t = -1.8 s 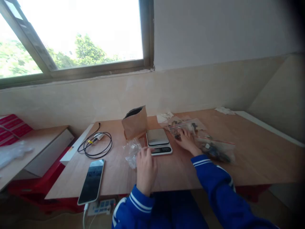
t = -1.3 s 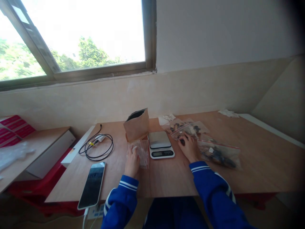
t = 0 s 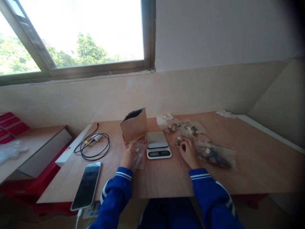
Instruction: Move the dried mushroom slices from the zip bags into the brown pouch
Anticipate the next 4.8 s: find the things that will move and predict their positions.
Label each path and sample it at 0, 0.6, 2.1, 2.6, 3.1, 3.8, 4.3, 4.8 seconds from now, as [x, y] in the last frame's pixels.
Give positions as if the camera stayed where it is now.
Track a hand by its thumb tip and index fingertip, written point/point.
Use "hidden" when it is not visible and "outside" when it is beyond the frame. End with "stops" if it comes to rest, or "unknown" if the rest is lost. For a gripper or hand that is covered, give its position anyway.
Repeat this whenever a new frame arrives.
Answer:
empty clear zip bag: [137, 155] [139, 153] [126, 157] stops
clear zip bag for mushroom slices: [183, 139] [182, 139] [155, 149] [141, 145] [145, 149] [144, 152] [153, 147] [140, 146]
left hand: [132, 150]/[135, 144] [139, 149]/[135, 141] [149, 144]/[154, 155] [151, 152]/[151, 156] [152, 163]/[154, 156] [149, 155]/[150, 162] [132, 147]/[138, 156] [134, 142]/[144, 143]
right hand: [181, 146]/[181, 147] [181, 146]/[181, 147] [170, 159]/[165, 155] [155, 155]/[153, 155] [149, 152]/[149, 152] [150, 152]/[150, 156] [165, 143]/[164, 144] [150, 142]/[150, 140]

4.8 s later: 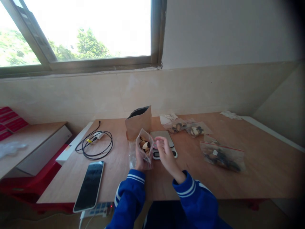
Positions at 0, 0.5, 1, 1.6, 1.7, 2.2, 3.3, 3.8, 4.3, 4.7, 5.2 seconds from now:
handful of dried mushroom slices: hidden hidden [145, 146] [145, 148] [146, 149] [146, 112] [145, 112] [144, 113] [143, 117] [145, 116] [147, 118]
left hand: [139, 141]/[149, 142] [138, 143]/[144, 142] [139, 145]/[144, 143] [137, 144]/[143, 143] [137, 145]/[143, 143] [137, 145]/[140, 142] [137, 144]/[142, 142] stops
right hand: [158, 142]/[156, 140] [145, 145]/[138, 141] [145, 150]/[140, 143] [147, 152]/[139, 148] [148, 152]/[139, 150] [145, 115]/[141, 110] [143, 113]/[142, 113] [142, 116]/[139, 115] [144, 114]/[140, 117] [138, 118]/[142, 119] [140, 119]/[142, 120]

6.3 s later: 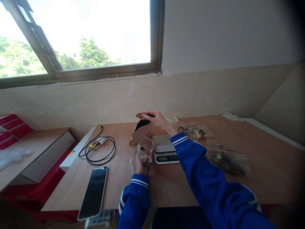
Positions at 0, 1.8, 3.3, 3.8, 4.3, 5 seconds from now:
handful of dried mushroom slices: hidden hidden [146, 155] [148, 155] [146, 145] [148, 108]
right hand: [143, 116]/[140, 114] [138, 123]/[143, 127] [144, 164]/[144, 155] [147, 164]/[144, 158] [147, 148]/[141, 145] [145, 110]/[143, 106]

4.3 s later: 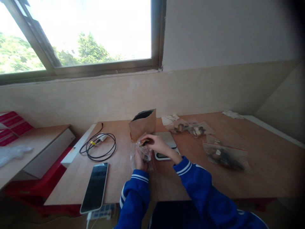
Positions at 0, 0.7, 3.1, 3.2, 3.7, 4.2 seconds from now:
handful of dried mushroom slices: [146, 141] [148, 105] hidden hidden hidden hidden
right hand: [147, 145]/[141, 141] [145, 107]/[143, 103] [145, 144]/[140, 145] [146, 147]/[143, 150] [147, 162]/[144, 155] [150, 164]/[143, 155]

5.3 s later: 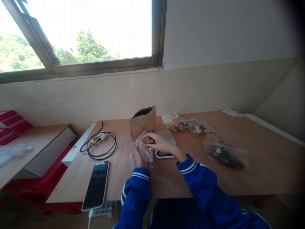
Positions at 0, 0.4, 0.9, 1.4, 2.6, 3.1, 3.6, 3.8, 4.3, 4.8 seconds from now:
clear zip bag for mushroom slices: [145, 148] [144, 146] [144, 147] [145, 147] [145, 147] [149, 148] [153, 150] [158, 148] [163, 145] [158, 144]
handful of dried mushroom slices: [148, 141] [151, 104] [153, 111] [153, 111] hidden hidden hidden hidden hidden hidden
right hand: [147, 145]/[143, 140] [149, 107]/[147, 102] [151, 113]/[148, 111] [152, 112]/[148, 111] [144, 118]/[145, 121] [142, 117]/[143, 118] [150, 134]/[150, 135] [159, 131]/[157, 129] [164, 160]/[167, 150] [169, 156]/[168, 155]

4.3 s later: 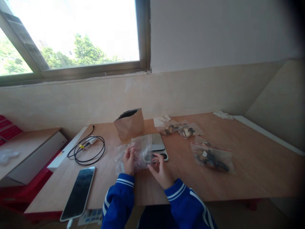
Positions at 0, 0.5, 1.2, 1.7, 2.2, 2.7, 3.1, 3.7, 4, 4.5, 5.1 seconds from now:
clear zip bag for mushroom slices: [142, 152] [136, 151] [128, 159] [127, 159] [119, 175] stops
clear zip bag of dark mushroom slices: [213, 158] [213, 158] [213, 158] [212, 159] [204, 159] [161, 167] [153, 174] [151, 164] [157, 162] [160, 162] [152, 164]
left hand: [134, 149]/[134, 146] [124, 145]/[123, 142] [126, 156]/[123, 148] [134, 160]/[131, 151] [141, 174]/[141, 169] [151, 161]/[158, 163] [147, 170]/[154, 164] [160, 175]/[162, 170] [168, 183]/[168, 168] [157, 169]/[160, 171] [158, 164]/[161, 164]
right hand: [151, 165]/[154, 155] [156, 162]/[155, 160] [158, 162]/[154, 163] [187, 163]/[196, 156] [194, 167]/[197, 162] [171, 167]/[163, 167] [161, 183]/[153, 192] [155, 168]/[154, 166] [163, 165]/[161, 162] [166, 164]/[164, 162] [159, 171]/[157, 171]

